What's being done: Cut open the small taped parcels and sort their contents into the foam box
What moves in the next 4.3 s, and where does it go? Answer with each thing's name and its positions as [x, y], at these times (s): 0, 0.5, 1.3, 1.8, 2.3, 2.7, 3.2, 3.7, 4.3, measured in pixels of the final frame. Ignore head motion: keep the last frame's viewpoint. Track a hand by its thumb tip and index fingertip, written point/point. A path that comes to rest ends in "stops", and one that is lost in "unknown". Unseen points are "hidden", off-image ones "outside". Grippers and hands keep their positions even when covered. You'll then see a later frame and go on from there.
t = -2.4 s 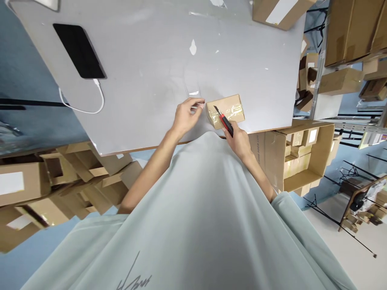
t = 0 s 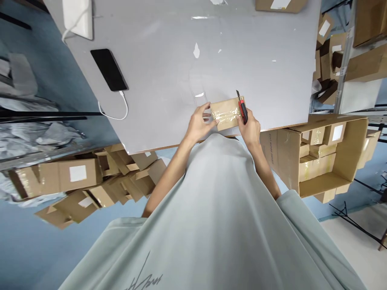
red and black utility knife: [242, 109] [240, 110] [250, 122] [247, 120] [249, 123] [251, 134] [252, 133] [251, 134] [260, 109]
left hand: [218, 119]/[211, 102] [216, 119]/[212, 102] [242, 114]/[241, 110] [242, 116]/[242, 108] [246, 127]/[245, 110] [248, 128]/[247, 113] [247, 129]/[246, 113] [245, 128]/[243, 113] [223, 119]/[215, 104]
right hand: [239, 116]/[242, 108] [238, 116]/[241, 109] [251, 127]/[250, 117] [248, 129]/[252, 117] [248, 134]/[254, 123] [250, 144]/[256, 135] [250, 140]/[256, 130] [252, 143]/[256, 133] [261, 118]/[264, 112]

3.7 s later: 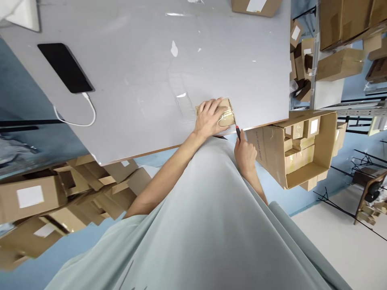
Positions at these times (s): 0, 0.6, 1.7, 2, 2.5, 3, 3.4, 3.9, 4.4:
small taped cardboard box: [216, 115] [214, 115] [211, 114] [199, 115] [187, 119] [192, 112] [190, 114] [193, 115] [196, 113]
red and black utility knife: [238, 132] [245, 107] [245, 112] stops
left hand: [232, 126]/[228, 112] [209, 118]/[199, 104] [199, 113]/[194, 106] [181, 115]/[177, 110] [163, 127]/[165, 123] [178, 124]/[170, 113] [177, 125]/[169, 121] [178, 124]/[170, 128] [184, 131]/[176, 125]
right hand: [239, 141]/[242, 131] [247, 116]/[249, 111] [230, 112]/[224, 106] [225, 110]/[221, 107] [209, 116]/[211, 113] [211, 112]/[215, 97] [208, 111]/[207, 103] [208, 105]/[211, 103] [213, 86]/[216, 87]

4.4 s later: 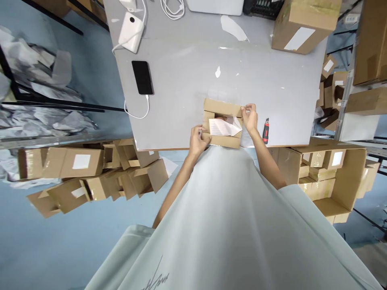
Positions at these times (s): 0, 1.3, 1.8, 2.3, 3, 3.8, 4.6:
small taped cardboard box: [223, 124] [223, 128] [218, 125] [214, 126] [207, 127] [196, 127] [196, 127]
small peach paperback book: hidden hidden [203, 128] [186, 113] [232, 121] [215, 113] [222, 114]
left hand: [209, 138]/[205, 131] [218, 124]/[224, 124] [198, 130]/[199, 129] [175, 121]/[170, 119] [208, 123]/[209, 130] [203, 118]/[204, 115] [227, 129]/[223, 126]
right hand: [242, 105]/[244, 106] [226, 134]/[224, 128] [229, 132]/[226, 133] unknown

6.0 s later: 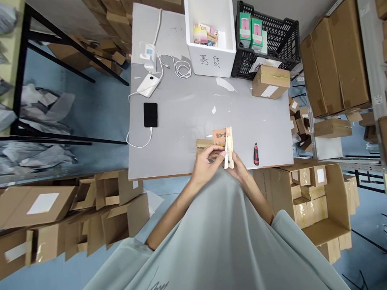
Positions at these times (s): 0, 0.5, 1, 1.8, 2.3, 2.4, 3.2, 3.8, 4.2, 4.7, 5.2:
left hand: [227, 152]/[224, 151] [202, 148]/[201, 146] [227, 151]/[221, 150] [227, 149]/[222, 150] [207, 143]/[203, 149] [207, 143]/[203, 150] [211, 145]/[206, 152] [213, 143]/[209, 150] [207, 142]/[203, 149] stops
right hand: [231, 152]/[218, 148] [236, 150]/[223, 145] [221, 157]/[219, 140] [224, 157]/[223, 138] [242, 148]/[222, 139] [242, 148]/[222, 140] [239, 144]/[224, 140] [245, 147]/[226, 143] [243, 142]/[226, 140] [242, 145]/[226, 139] [235, 147]/[223, 143]

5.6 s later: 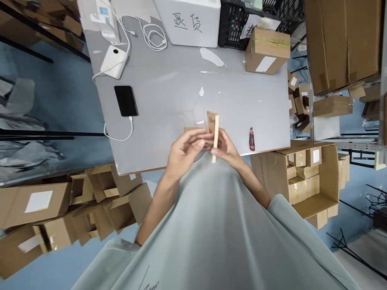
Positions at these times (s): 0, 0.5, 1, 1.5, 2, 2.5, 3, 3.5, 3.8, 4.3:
small peach paperback book: [213, 135] [206, 131] [203, 129] [215, 129] [212, 132] [211, 126] [215, 134] [213, 137] [211, 134] [214, 140]
left hand: [208, 141]/[204, 130] [196, 133]/[196, 137] [195, 132]/[193, 135] [213, 143]/[211, 139] [199, 136]/[198, 138] [217, 146]/[218, 146] [202, 132]/[200, 126] [202, 132]/[198, 134] [203, 135]/[194, 122] [205, 136]/[206, 134]
right hand: [210, 149]/[207, 126] [221, 137]/[214, 137] [216, 133]/[218, 130] [216, 133]/[216, 133] [218, 131]/[218, 123] [214, 134]/[213, 130] [221, 139]/[215, 134] [225, 139]/[218, 139] [219, 133]/[220, 131] [217, 137]/[214, 139]

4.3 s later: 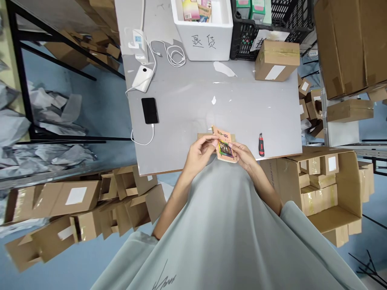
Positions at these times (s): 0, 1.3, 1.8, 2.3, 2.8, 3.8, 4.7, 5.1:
small peach paperback book: [225, 145] [223, 136] [224, 139] [221, 138] [220, 136] [218, 130] [218, 133] [226, 139]
left hand: [217, 141]/[218, 140] [228, 152]/[219, 138] [227, 151]/[220, 141] [208, 147]/[212, 144] [208, 145]/[211, 138] [201, 136]/[207, 133] [201, 138]/[206, 135] [221, 147]/[219, 140]
right hand: [228, 143]/[225, 144] [222, 142]/[224, 134] [224, 143]/[224, 135] [239, 137]/[235, 133] [237, 136]/[233, 131] [240, 131]/[235, 124] [242, 134]/[235, 128] [230, 140]/[235, 133]

